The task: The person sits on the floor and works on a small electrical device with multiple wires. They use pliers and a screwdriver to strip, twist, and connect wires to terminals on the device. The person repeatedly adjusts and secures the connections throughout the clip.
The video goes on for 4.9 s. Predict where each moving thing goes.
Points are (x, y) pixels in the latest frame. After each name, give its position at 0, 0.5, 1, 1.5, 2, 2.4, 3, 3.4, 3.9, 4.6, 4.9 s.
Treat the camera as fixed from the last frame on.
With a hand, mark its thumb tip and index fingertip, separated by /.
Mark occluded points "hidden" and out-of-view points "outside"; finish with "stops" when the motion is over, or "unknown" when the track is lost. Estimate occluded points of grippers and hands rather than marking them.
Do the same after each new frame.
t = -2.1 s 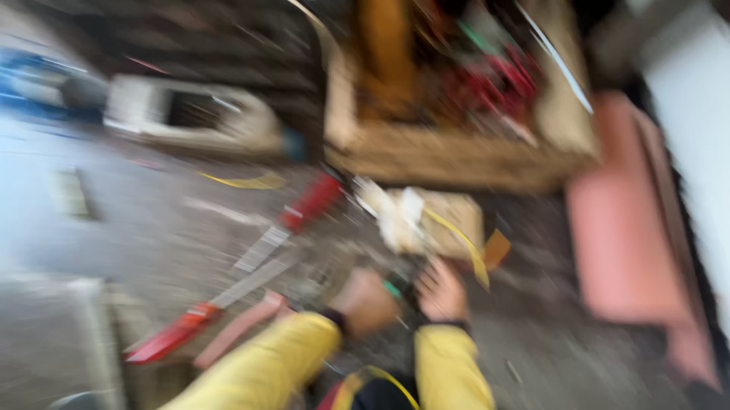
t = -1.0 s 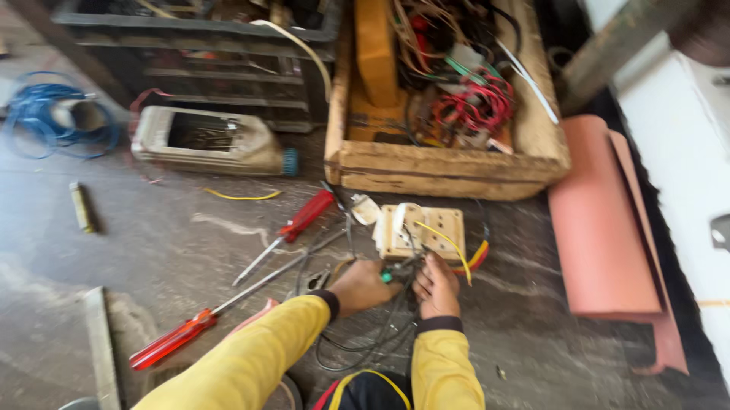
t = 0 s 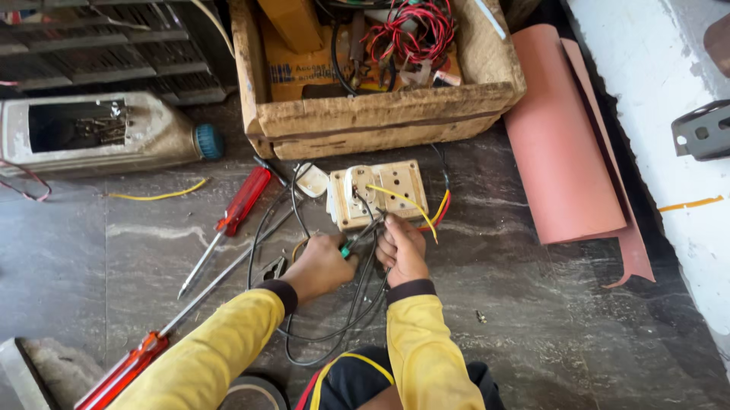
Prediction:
green-handled wire stripper: (354, 244) (355, 244) (360, 248) (339, 247) (316, 243) (327, 342) stops
black wire: (336, 330) (343, 331) (348, 304) (357, 292) (357, 295) (357, 297) (353, 307) (352, 310) (313, 317) (314, 306) (314, 307)
left hand: (354, 258)/(342, 251) (354, 258)/(343, 254) (340, 249)/(338, 238) (337, 263)/(339, 221) (325, 255)/(332, 207) (371, 210)/(392, 195) (382, 210)/(390, 202) (386, 212)/(393, 204) (343, 227)/(343, 221) (345, 216)/(347, 210) (345, 219)/(348, 213)
right hand: (390, 221)/(388, 221) (389, 222)/(396, 232) (390, 210)/(391, 216) (399, 200)/(403, 210) (413, 203)/(407, 200) (413, 199)/(400, 204) (396, 218)/(407, 218) (393, 217)/(401, 217) (357, 218)/(352, 226) stops

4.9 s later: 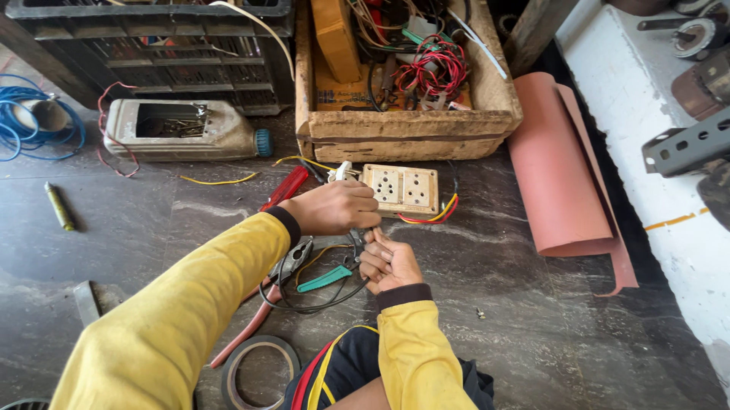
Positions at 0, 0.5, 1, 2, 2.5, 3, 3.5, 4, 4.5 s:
black wire: (326, 305) (328, 308) (329, 313) (322, 316) (341, 310) (350, 305) (366, 289) stops
left hand: (362, 226)/(365, 220) (363, 232)/(365, 228) (359, 235)/(367, 230) (361, 234)/(374, 228) (351, 206)/(365, 199) (410, 201)/(405, 223) (387, 206)/(395, 212) (390, 218)/(396, 220) (387, 222)/(393, 220)
right hand: (377, 227)/(372, 239) (381, 234)/(375, 245) (379, 237)/(373, 248) (379, 239)/(374, 248) (422, 233)/(413, 237) (407, 235)/(403, 234) (396, 227)/(391, 233) (399, 232)/(395, 239) (395, 234)/(391, 239)

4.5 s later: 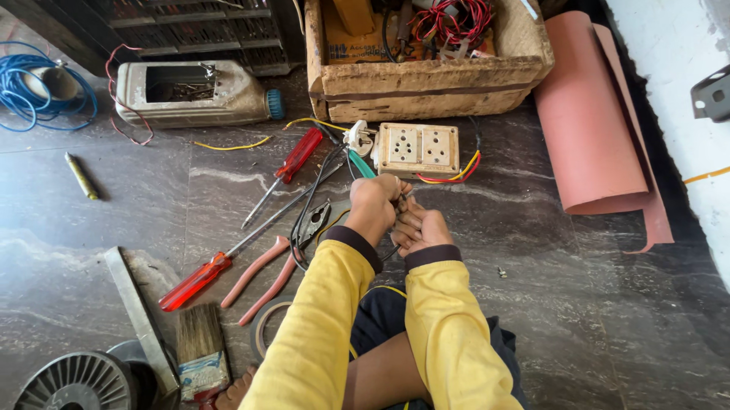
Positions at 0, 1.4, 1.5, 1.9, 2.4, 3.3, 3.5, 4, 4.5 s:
black wire: (388, 255) (326, 275) (326, 275) (326, 275) (326, 275) (305, 219) (305, 213) (296, 270) (325, 278)
left hand: (404, 187)/(410, 184) (444, 235)/(454, 211) (477, 266)/(485, 232) (471, 214)/(432, 192) (479, 202)/(446, 169) (400, 220)/(402, 189) (393, 203)/(400, 191) (405, 203)/(408, 198) (417, 203)/(423, 188)
right hand: (412, 198)/(408, 203) (443, 205)/(407, 200) (445, 207)/(409, 202) (476, 206)/(436, 189) (504, 197)/(467, 162) (465, 192)/(428, 174) (472, 188)/(442, 178) (428, 194)/(417, 181) (432, 192)/(419, 183)

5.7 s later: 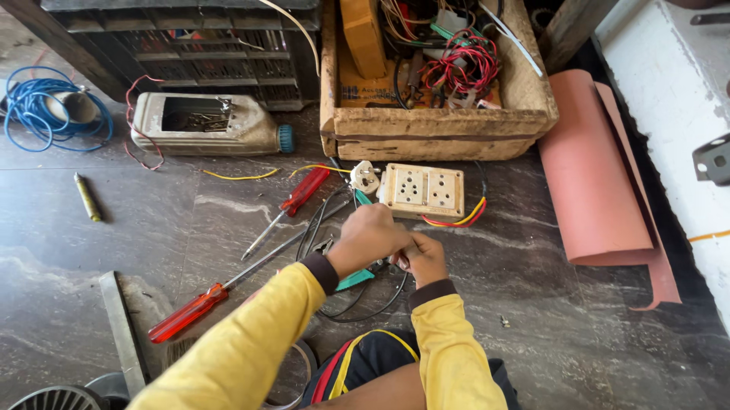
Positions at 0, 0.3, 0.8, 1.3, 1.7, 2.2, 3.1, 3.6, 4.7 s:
green-handled wire stripper: (365, 271) (365, 271) (365, 271) (365, 271) (365, 271) (365, 271) (391, 273) (363, 258) (420, 270)
white plug with yellow wire: (365, 177) (365, 177) (365, 177) (365, 177) (367, 174) (376, 196) (378, 218) (375, 220) (419, 283)
black wire: (363, 317) (361, 318) (363, 320) (334, 314) (259, 273) stops
left hand: (407, 235)/(392, 246) (399, 210)/(391, 221) (404, 232)/(401, 224) (293, 170)/(285, 161) (334, 181)/(341, 168) (418, 251)/(425, 232) (373, 296)/(360, 279) (330, 291)/(335, 279) (404, 299)/(408, 261)
right hand: (403, 236)/(395, 245) (418, 232)/(402, 236) (414, 235)/(401, 240) (396, 236)/(391, 233) (395, 237)/(407, 215) (413, 234)/(417, 215) (443, 220)/(429, 210) (416, 224)/(407, 209) (450, 225)/(448, 224)

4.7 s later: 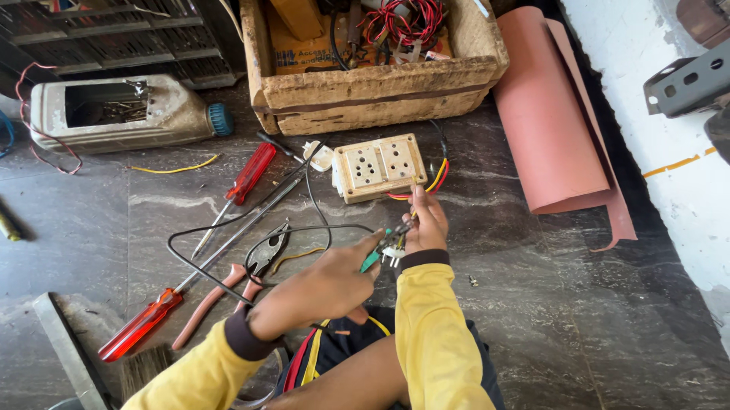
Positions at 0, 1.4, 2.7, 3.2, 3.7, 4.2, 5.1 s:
green-handled wire stripper: (382, 245) (369, 220) (379, 224) (380, 223) (375, 227) (377, 230) (390, 238)
left hand: (377, 271)/(378, 232) (371, 249)/(370, 203) (379, 252)/(377, 206) (382, 253)/(376, 208) (376, 252)/(373, 205) (378, 255)/(378, 213) (387, 257)/(386, 223)
right hand: (419, 189)/(417, 187) (400, 188)/(398, 185) (408, 192)/(409, 189) (409, 192)/(410, 188) (404, 194)/(404, 191) (407, 199)/(408, 196) (415, 218)/(422, 202)

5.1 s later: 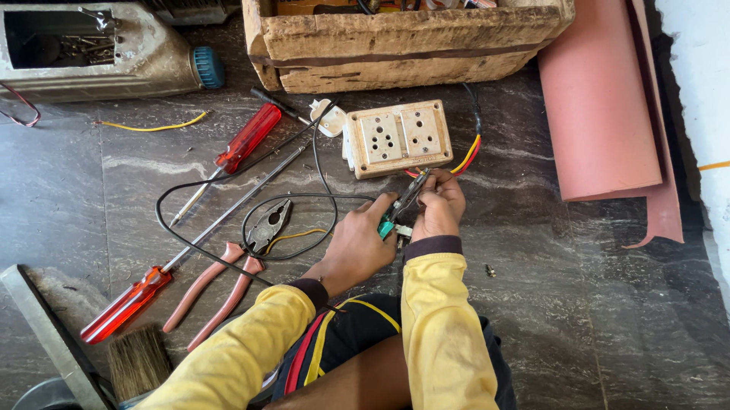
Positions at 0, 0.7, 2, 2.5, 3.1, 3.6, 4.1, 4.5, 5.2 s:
green-handled wire stripper: (397, 212) (392, 200) (376, 208) (392, 201) (394, 215) (393, 211) (393, 212) (389, 209) (386, 210)
white plug with yellow wire: (403, 232) (396, 221) (389, 228) (393, 233) (396, 240) (397, 248) stops
left hand: (393, 231)/(394, 194) (383, 226)/(376, 191) (367, 240)/(382, 198) (395, 226)/(398, 192) (388, 241)/(390, 186) (389, 239)/(387, 187) (387, 236)/(389, 189) (380, 232)/(386, 189) (379, 231)/(387, 193)
right hand: (422, 187)/(431, 172) (415, 177)/(423, 162) (423, 161)/(415, 160) (442, 167)/(434, 168) (425, 183)/(422, 175) (422, 189)/(415, 175) (426, 192)/(422, 183) (424, 191)/(414, 177) (424, 196)/(420, 186)

